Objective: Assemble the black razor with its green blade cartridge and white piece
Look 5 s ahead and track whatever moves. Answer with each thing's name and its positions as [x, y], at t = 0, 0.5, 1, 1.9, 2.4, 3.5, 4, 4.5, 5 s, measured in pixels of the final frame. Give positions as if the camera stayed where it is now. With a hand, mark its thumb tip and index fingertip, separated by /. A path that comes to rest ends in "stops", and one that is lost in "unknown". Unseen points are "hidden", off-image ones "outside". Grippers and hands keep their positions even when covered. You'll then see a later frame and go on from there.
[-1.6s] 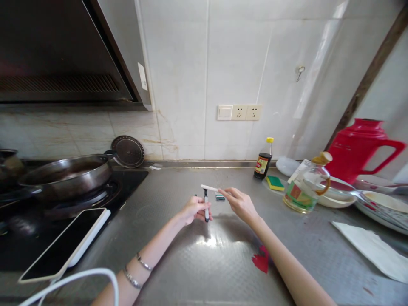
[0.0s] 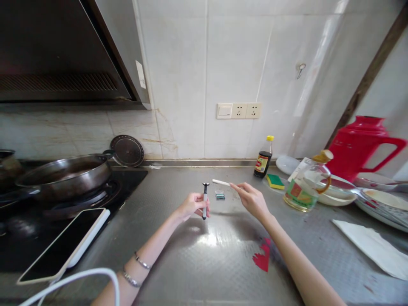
black and silver razor handle: [205, 201] [203, 194] [199, 192] [200, 193] [202, 194] [200, 192] [204, 194] [203, 195] [206, 192]
white toothbrush: [230, 185] [232, 181] [218, 197] [214, 204] [217, 200] [211, 207] [220, 199] [214, 202] [220, 197]
left hand: [212, 203]/[209, 205] [206, 201]/[202, 203] [205, 196]/[203, 199] [204, 197]/[204, 201] [206, 197]/[205, 202] [206, 196]/[205, 199] [205, 191]/[209, 198] stops
right hand: [240, 193]/[230, 185] [234, 186]/[227, 187] [219, 197]/[217, 199] [214, 203]/[211, 205] [216, 201]/[213, 203] [212, 207]/[208, 209] [221, 197]/[217, 203] [217, 201]/[213, 209] [220, 197]/[216, 205]

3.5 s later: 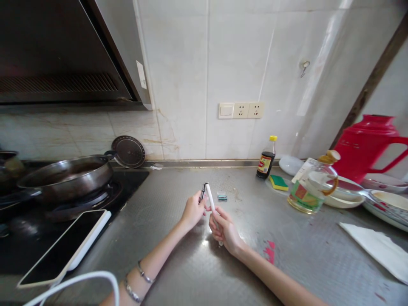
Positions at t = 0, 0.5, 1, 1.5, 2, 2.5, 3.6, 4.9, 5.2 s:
black and silver razor handle: [202, 194] [206, 196] [205, 197] [208, 193] [207, 191] [209, 195] [210, 200] [212, 194] [210, 198]
white toothbrush: [214, 209] [222, 201] [216, 204] [223, 199] [224, 199] [222, 207] [220, 218] [212, 221] [222, 212]
left hand: [208, 198]/[207, 200] [207, 192]/[211, 200] [206, 193]/[209, 201] [208, 194]/[211, 202] [207, 192]/[208, 199] [211, 197]/[211, 203] [215, 200]/[213, 206] stops
right hand: [215, 209]/[211, 211] [224, 199]/[219, 205] [220, 203]/[215, 212] [223, 199]/[218, 207] [222, 199]/[218, 206] [221, 207]/[218, 214] [219, 217]/[217, 225] [212, 219]/[210, 227] [224, 212]/[219, 215]

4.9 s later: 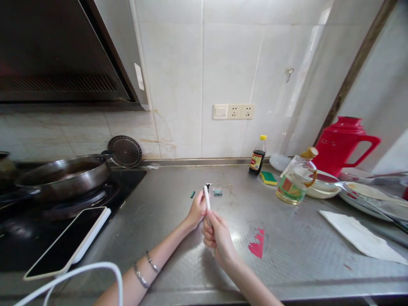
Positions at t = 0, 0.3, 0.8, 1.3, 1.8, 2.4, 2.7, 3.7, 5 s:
black and silver razor handle: [208, 189] [207, 192] [207, 201] [205, 204] [205, 204] [205, 205] [206, 205] [206, 206] [204, 201]
white toothbrush: [209, 210] hidden [221, 184] [215, 185] [216, 186] [220, 183] [219, 184] [216, 187] [221, 182]
right hand: [209, 208]/[207, 216] [219, 201]/[215, 205] [222, 185]/[222, 189] [214, 187]/[218, 193] [213, 188]/[217, 195] [215, 188]/[218, 196] [214, 189]/[217, 197] [212, 190]/[215, 196] [222, 188]/[219, 193]

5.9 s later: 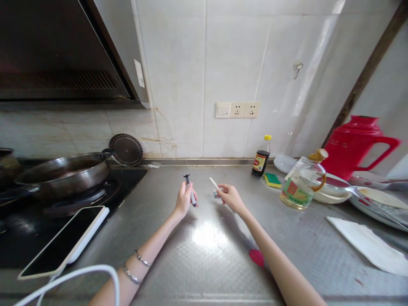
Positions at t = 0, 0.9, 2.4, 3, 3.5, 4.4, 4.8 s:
black and silver razor handle: [191, 191] [197, 196] [203, 201] [196, 188] [196, 191] stops
white toothbrush: [219, 190] [191, 216] [197, 212] stops
green blade cartridge: hidden hidden [217, 193] [214, 188] [209, 193] [205, 189] [206, 184]
left hand: [193, 183]/[193, 186] [200, 188]/[201, 190] [206, 195]/[206, 197] [200, 189]/[200, 190] [205, 190]/[204, 194] [201, 188]/[201, 194] [198, 189]/[201, 191]
right hand: [217, 192]/[215, 188] [205, 200]/[207, 202] [220, 193]/[218, 193] [217, 188]/[217, 190] [209, 191]/[209, 194] [210, 189]/[208, 191] [211, 184]/[209, 188]

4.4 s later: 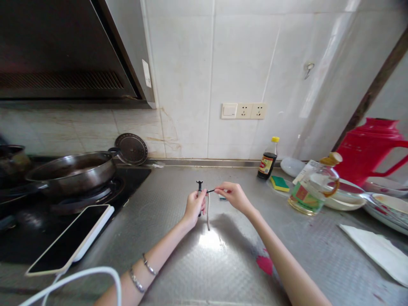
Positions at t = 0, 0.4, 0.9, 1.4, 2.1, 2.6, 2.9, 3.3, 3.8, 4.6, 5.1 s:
black and silver razor handle: [200, 193] [203, 194] [212, 201] [214, 202] [217, 204] [217, 205] [217, 205] [218, 206] [218, 206] [212, 200] [206, 197]
green blade cartridge: [211, 191] [211, 186] [212, 185] [211, 185] [211, 186] [212, 186] [212, 185] [213, 186] [213, 186] [207, 180] [200, 177]
left hand: [207, 189]/[207, 196] [204, 190]/[206, 193] [218, 200]/[213, 199] [218, 199]/[211, 200] [219, 199]/[212, 201] [219, 199]/[212, 200] [219, 199]/[213, 200] [220, 198]/[213, 200] [220, 198]/[214, 199] [211, 191]/[208, 193] [203, 187]/[207, 189]
right hand: [216, 191]/[214, 192] [217, 186]/[215, 190] [218, 185]/[215, 188] [217, 185]/[215, 189] [217, 186]/[216, 189] [217, 186]/[217, 189] [218, 186]/[217, 190] [219, 186]/[218, 190] [219, 186]/[218, 190] [220, 185]/[217, 186] [207, 196]/[208, 204]

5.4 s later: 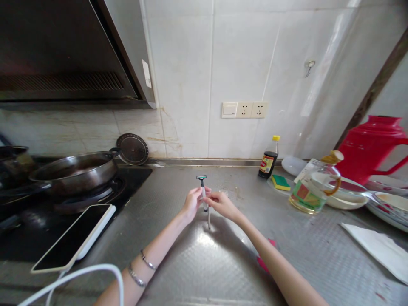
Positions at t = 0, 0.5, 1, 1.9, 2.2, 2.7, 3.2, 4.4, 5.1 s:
green blade cartridge: [201, 177] [211, 176] [204, 187] stops
green blade cartridge: [197, 196] [197, 196] [197, 196] [195, 197] [194, 195] [204, 193] [213, 203] [224, 192] [225, 194]
left hand: [203, 188]/[209, 190] [200, 187]/[204, 187] [196, 195]/[194, 194] [192, 198]/[193, 198] [191, 198]/[192, 198] [200, 196]/[201, 196] [210, 203]/[211, 203] [222, 200]/[223, 188] [222, 198]/[222, 188]
right hand: [205, 199]/[207, 207] [212, 194]/[216, 204] [207, 202]/[208, 208] [200, 202]/[204, 201] [201, 201]/[204, 200] [216, 191]/[214, 193] [217, 201]/[216, 204] [228, 192]/[226, 194] [226, 193]/[225, 195]

